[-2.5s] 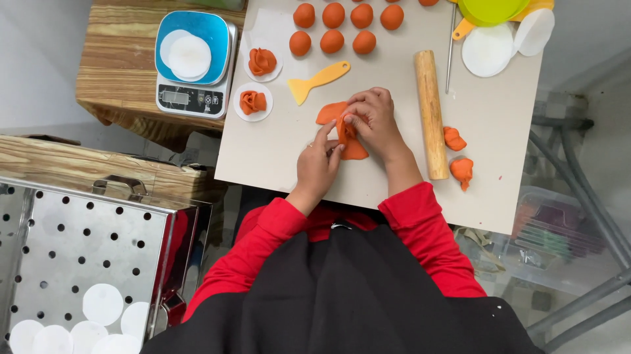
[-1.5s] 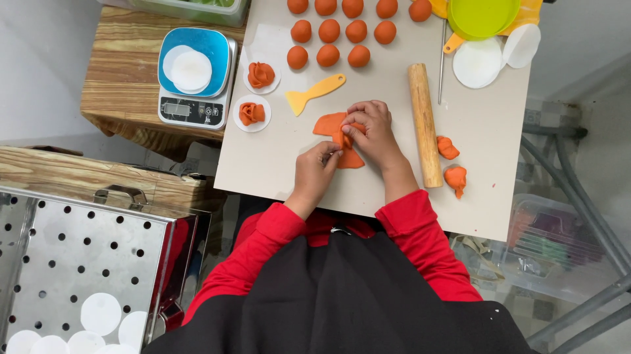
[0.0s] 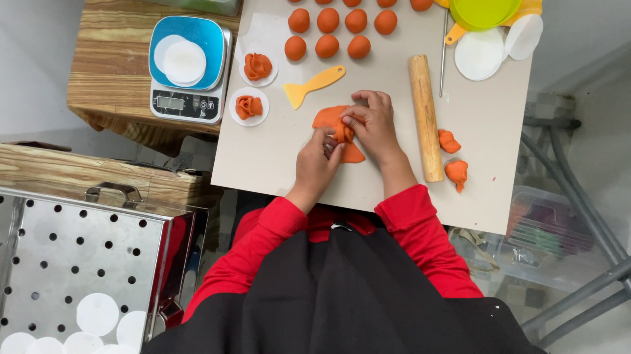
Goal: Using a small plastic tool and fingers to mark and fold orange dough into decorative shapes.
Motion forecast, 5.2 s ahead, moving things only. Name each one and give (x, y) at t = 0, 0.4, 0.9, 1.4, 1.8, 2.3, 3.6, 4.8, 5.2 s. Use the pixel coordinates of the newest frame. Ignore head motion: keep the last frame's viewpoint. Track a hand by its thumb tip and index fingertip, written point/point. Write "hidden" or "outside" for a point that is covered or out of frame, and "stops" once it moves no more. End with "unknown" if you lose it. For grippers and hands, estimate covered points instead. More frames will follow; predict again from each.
left hand: (340, 146)/(333, 135) (340, 146)/(333, 132) (336, 147)/(332, 131) (336, 150)/(333, 130) (334, 152)/(332, 128) (334, 151)/(332, 129) (341, 99)/(346, 97) stops
right hand: (342, 118)/(344, 117) (341, 120)/(348, 115) (361, 116)/(367, 117) (340, 145)/(353, 135) (339, 143)/(354, 135) (341, 144)/(353, 131) (350, 130)/(349, 122) (352, 124)/(349, 113) (350, 125)/(349, 109)

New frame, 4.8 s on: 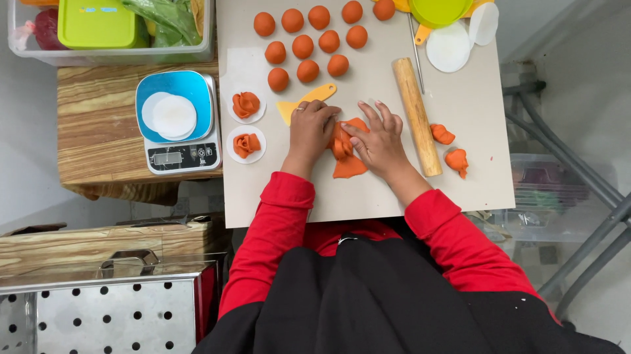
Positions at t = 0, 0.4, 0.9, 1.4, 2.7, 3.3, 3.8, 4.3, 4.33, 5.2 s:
right hand: (351, 139)/(345, 128) (350, 140)/(344, 125) (353, 138)/(348, 126) (359, 134)/(353, 124) (367, 132)/(362, 128) (373, 135)/(370, 138) (364, 144)/(358, 138) stops

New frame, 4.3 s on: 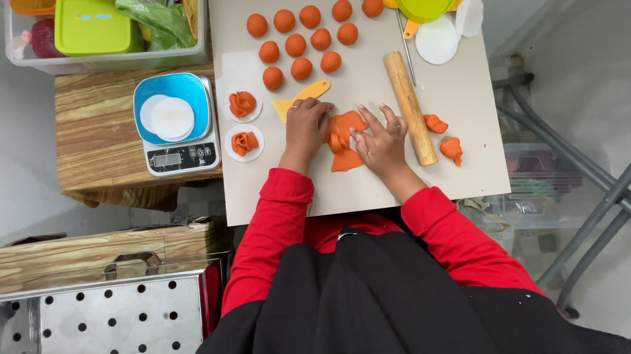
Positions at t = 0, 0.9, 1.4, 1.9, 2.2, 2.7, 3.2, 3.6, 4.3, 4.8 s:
right hand: (358, 135)/(355, 135) (358, 134)/(355, 131) (364, 132)/(360, 128) (367, 129)/(364, 128) (369, 129)/(366, 127) (367, 130)/(363, 119) (352, 135)/(346, 126) (356, 133)/(351, 124) (369, 128)/(365, 124) (348, 145)/(343, 127)

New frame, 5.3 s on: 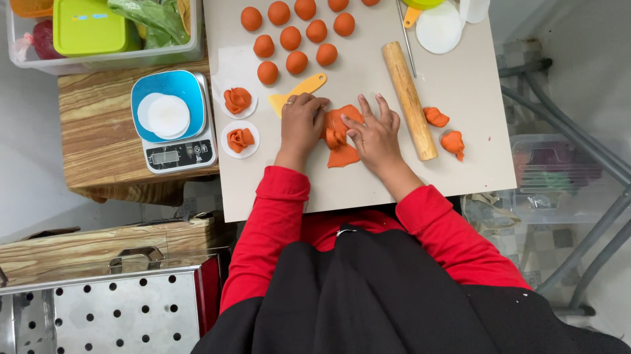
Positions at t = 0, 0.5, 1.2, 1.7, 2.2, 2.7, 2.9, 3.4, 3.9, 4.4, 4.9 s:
right hand: (347, 133)/(343, 118) (348, 133)/(349, 117) (353, 128)/(354, 112) (339, 142)/(343, 112) (348, 130)/(346, 111) (352, 121)/(349, 110) (344, 135)/(343, 107) (337, 144)/(333, 118) (334, 137)/(332, 112) stops

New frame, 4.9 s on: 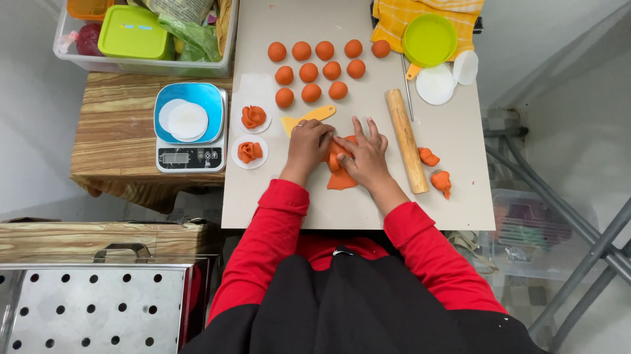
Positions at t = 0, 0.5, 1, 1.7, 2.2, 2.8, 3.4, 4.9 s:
left hand: (329, 133)/(332, 132) (329, 134)/(331, 132) (329, 134)/(331, 132) (328, 134)/(331, 132) (327, 134)/(331, 132) (328, 133)/(332, 131) (329, 134)/(331, 131) (339, 142)/(341, 135)
right hand: (335, 159)/(336, 139) (334, 166)/(337, 138) (338, 160)/(345, 137) (341, 153)/(351, 135) (349, 144)/(356, 132) (353, 137)/(356, 137) (350, 139)/(355, 134) (347, 150)/(351, 145)

